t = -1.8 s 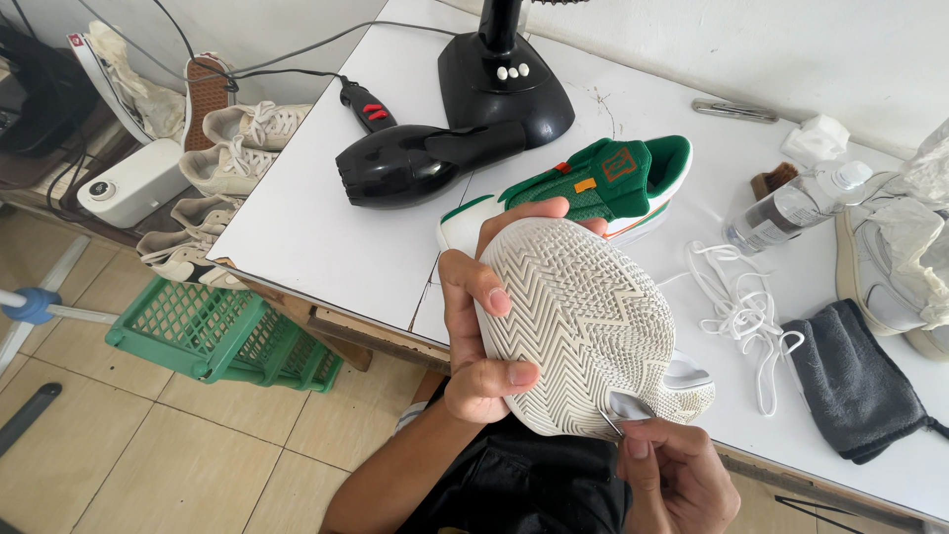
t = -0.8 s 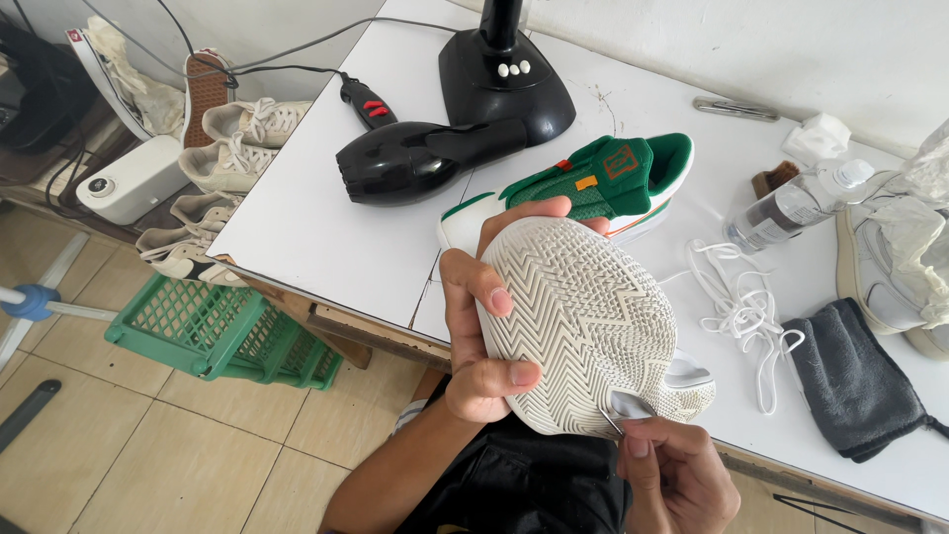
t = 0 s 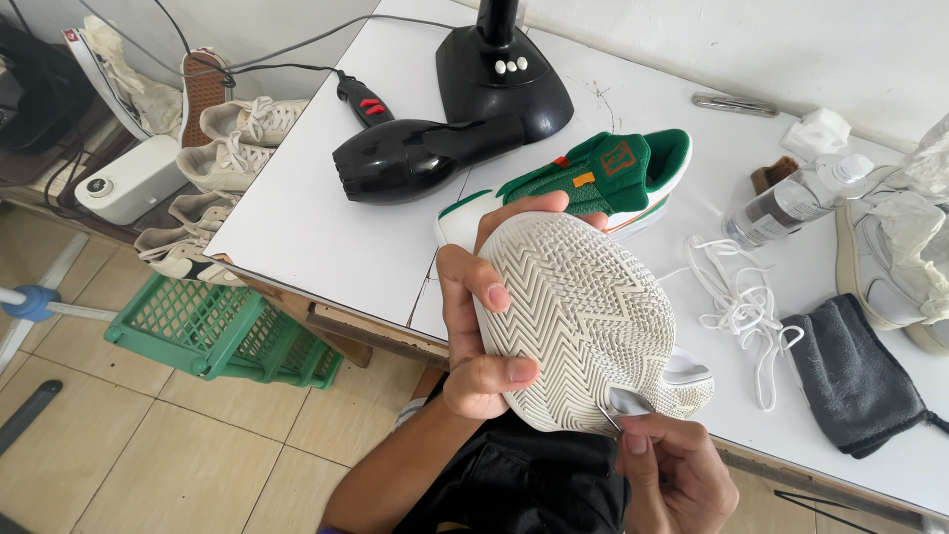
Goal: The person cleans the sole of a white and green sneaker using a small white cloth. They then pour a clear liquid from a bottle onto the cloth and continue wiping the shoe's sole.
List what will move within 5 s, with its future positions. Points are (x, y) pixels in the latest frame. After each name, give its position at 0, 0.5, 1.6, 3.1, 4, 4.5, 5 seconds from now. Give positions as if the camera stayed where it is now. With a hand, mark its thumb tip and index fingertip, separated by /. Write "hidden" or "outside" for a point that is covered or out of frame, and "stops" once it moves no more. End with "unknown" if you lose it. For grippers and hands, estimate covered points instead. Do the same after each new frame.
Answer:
white and green sneaker: (581, 322) (583, 322) (584, 326) (477, 513) (495, 528) (499, 532) outside
small white cloth: hidden hidden hidden (579, 447) (579, 466) (575, 461) (574, 485)
thin metal pick: (611, 420) (611, 420) (610, 423) (563, 448) (579, 475) (611, 451) (591, 453)
left hand: (529, 357)/(495, 306) (532, 361)/(495, 310) (533, 362)/(496, 315) (519, 426)/(477, 404) (575, 490)/(580, 467) (572, 477)/(569, 465) (571, 489)/(572, 468)
right hand: (636, 425)/(627, 428) (636, 425)/(629, 430) (635, 430)/(627, 434) (567, 456)/(574, 444) (551, 475)/(580, 459) (556, 474)/(584, 456) (578, 465)/(568, 470)

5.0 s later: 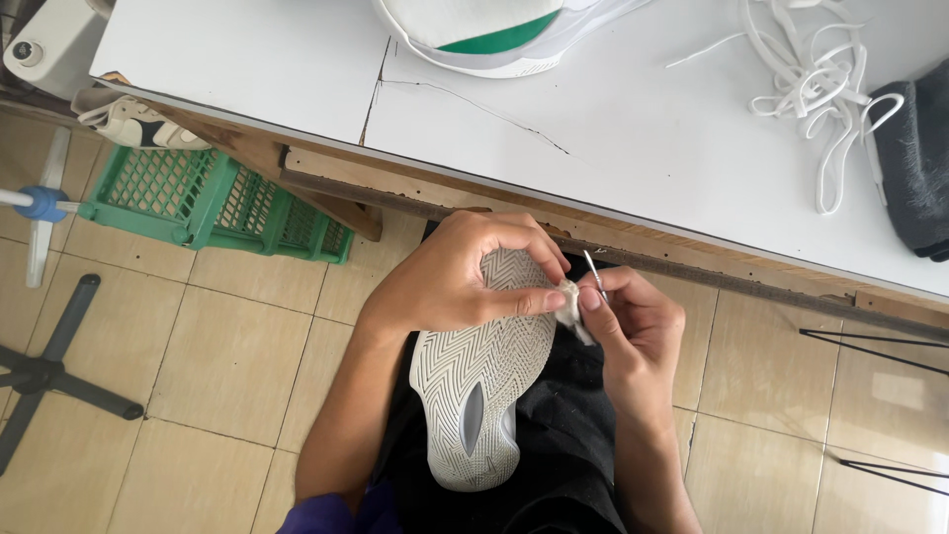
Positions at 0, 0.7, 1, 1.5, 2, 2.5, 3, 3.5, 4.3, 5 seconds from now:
white and green sneaker: (480, 368) (474, 398) (475, 378) (458, 364) (464, 368) (464, 368) (461, 356) (461, 354) (456, 349) (472, 358)
small white cloth: (571, 307) (577, 327) (575, 302) (544, 289) (558, 290) (560, 303) (546, 283) (549, 285) (510, 342) (504, 329)
thin metal pick: (595, 274) (603, 278) (607, 280) (613, 283) (602, 281) hidden hidden hidden hidden hidden
left hand: (563, 307)/(566, 285) (563, 305)/(551, 322) (556, 320)/(545, 312) (536, 297)/(528, 303) (539, 299)/(539, 288) (543, 311)/(548, 294) (531, 288)/(544, 269) (535, 286)/(543, 276) (521, 259)/(535, 264) (531, 252)/(540, 267)
right hand: (578, 288)/(567, 295) (565, 327)/(578, 332) (568, 310)/(572, 311) (551, 298)/(559, 291) (545, 300)/(554, 280) (554, 301)/(568, 303) (556, 296)/(561, 291) (567, 290)/(564, 288) (524, 338)/(513, 327) (525, 329)/(509, 334)

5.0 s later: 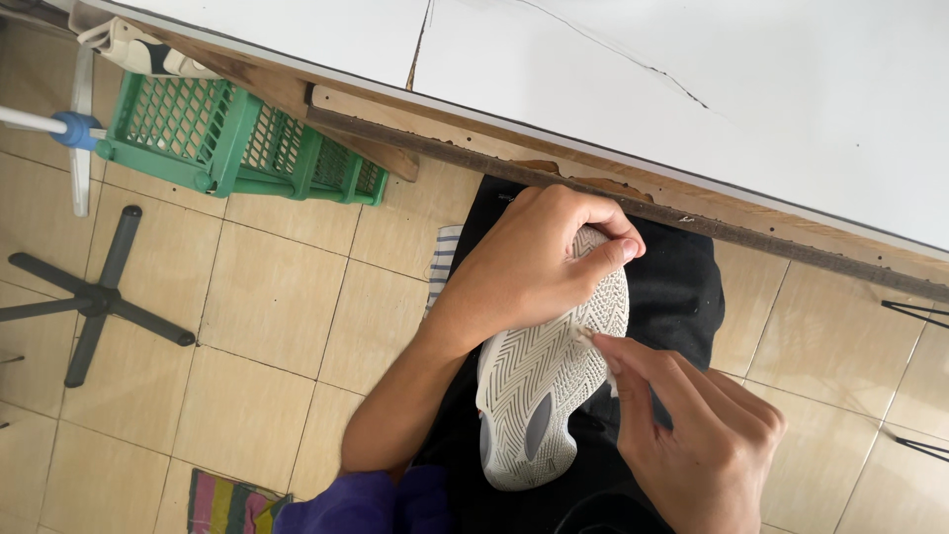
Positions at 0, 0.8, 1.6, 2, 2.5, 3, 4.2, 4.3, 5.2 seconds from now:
white and green sneaker: (546, 371) (548, 348) (513, 418) (518, 427) (515, 424) stops
small white cloth: (589, 338) (661, 326) (567, 378) (563, 381) (620, 378) (569, 374) (574, 372) (573, 372) (596, 374)
left hand: (637, 242)/(641, 257) (643, 219)/(641, 264) (664, 320)/(634, 364) (654, 332)/(634, 369) (657, 330)/(637, 367) (653, 325)/(633, 365) stops
right hand: (617, 340)/(597, 346) (657, 327)/(663, 323) (612, 370)/(580, 376) (608, 391)/(575, 379) (639, 386)/(627, 373) (652, 384)/(582, 378) (617, 362)/(590, 372) (615, 366)/(589, 373) (618, 378)/(604, 369)

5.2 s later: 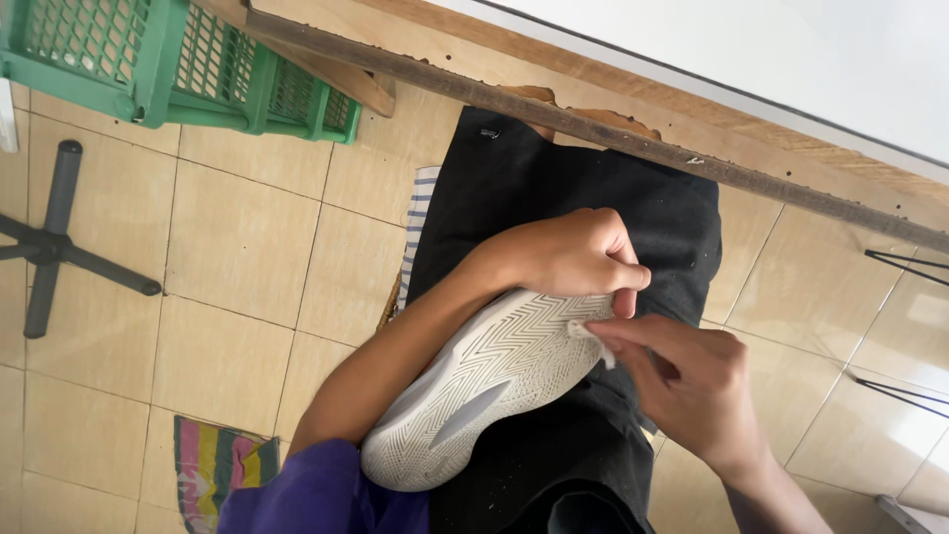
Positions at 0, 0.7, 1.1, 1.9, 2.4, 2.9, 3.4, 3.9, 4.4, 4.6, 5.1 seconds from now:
small white cloth: (584, 334) (585, 324) (618, 336) (562, 325) (634, 311) (585, 321) (636, 326) (603, 331) (572, 324) (596, 318) (636, 318)
left hand: (646, 278)/(623, 322) (639, 286)/(614, 320) (648, 288)/(618, 323) (641, 291)/(618, 327) (641, 282)/(622, 306) (640, 277)/(613, 316) (650, 278)/(622, 318) (648, 274)/(622, 318) (648, 286)/(621, 328) (639, 286)/(616, 324) (648, 266)/(635, 304)
right hand: (609, 339)/(594, 329) (650, 345)/(594, 331) (635, 337)/(625, 327) (650, 348)/(582, 330) (644, 310)/(631, 303) (661, 335)/(596, 326) (645, 333)/(637, 322) (624, 334)/(614, 330) (649, 340)/(586, 330) (667, 335)/(607, 322) (645, 319)/(633, 303)

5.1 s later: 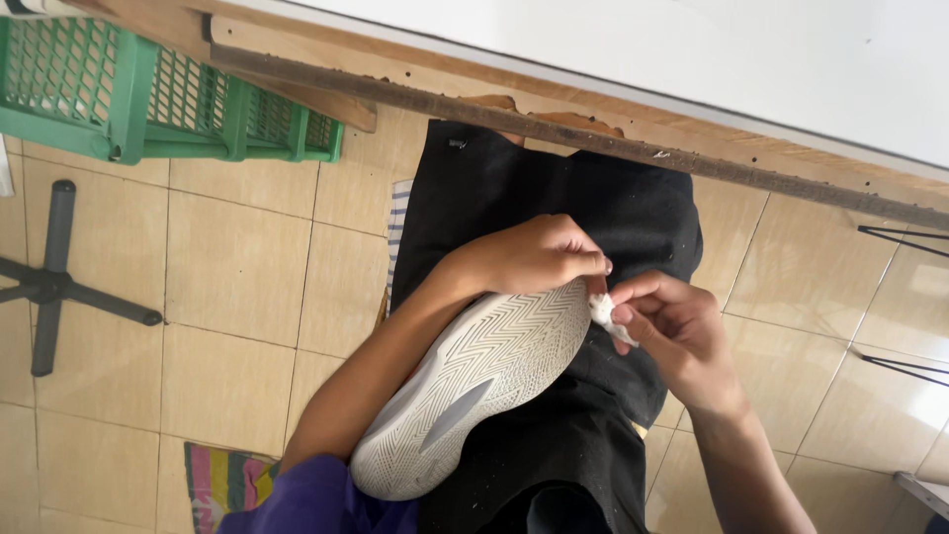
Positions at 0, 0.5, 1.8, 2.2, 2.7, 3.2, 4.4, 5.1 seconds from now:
small white cloth: (607, 314) (610, 304) (641, 271) (623, 271) (619, 287) (601, 310) (539, 334) (507, 344)
left hand: (611, 263)/(604, 301) (619, 262)/(634, 269) (627, 302)/(639, 272) (609, 279)/(626, 262) (616, 293)/(624, 273) (616, 262)/(623, 247) (602, 273)/(584, 314) (610, 275)/(593, 316)
right hand: (616, 314)/(603, 300) (618, 297)/(612, 288) (653, 275)/(650, 279) (637, 277)/(635, 274) (631, 284)/(629, 281) (598, 307)/(599, 300) (577, 334)/(548, 335) (559, 351)/(518, 338)

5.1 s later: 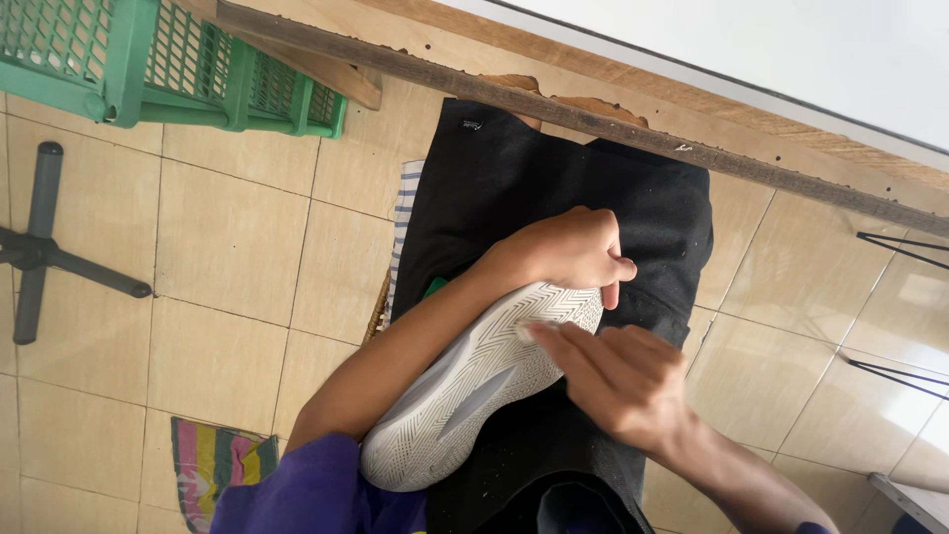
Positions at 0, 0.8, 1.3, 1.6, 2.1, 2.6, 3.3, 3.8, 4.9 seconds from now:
small white cloth: (525, 334) (539, 335) (502, 336) (543, 341) (536, 334) (539, 338) (548, 341) (523, 346) (579, 325)
left hand: (630, 269)/(610, 310) (617, 267)/(603, 307) (618, 271)/(603, 309) (618, 282)/(603, 313) (624, 279)/(608, 312) (628, 278)/(609, 314) stops
right hand: (578, 344)/(537, 328) (572, 336)/(555, 333) (582, 352)/(515, 331) (579, 345)/(560, 340) (610, 337)/(553, 334) (574, 334)/(556, 333) (601, 351)/(558, 339) (555, 345)/(537, 340) (612, 335)/(593, 324)

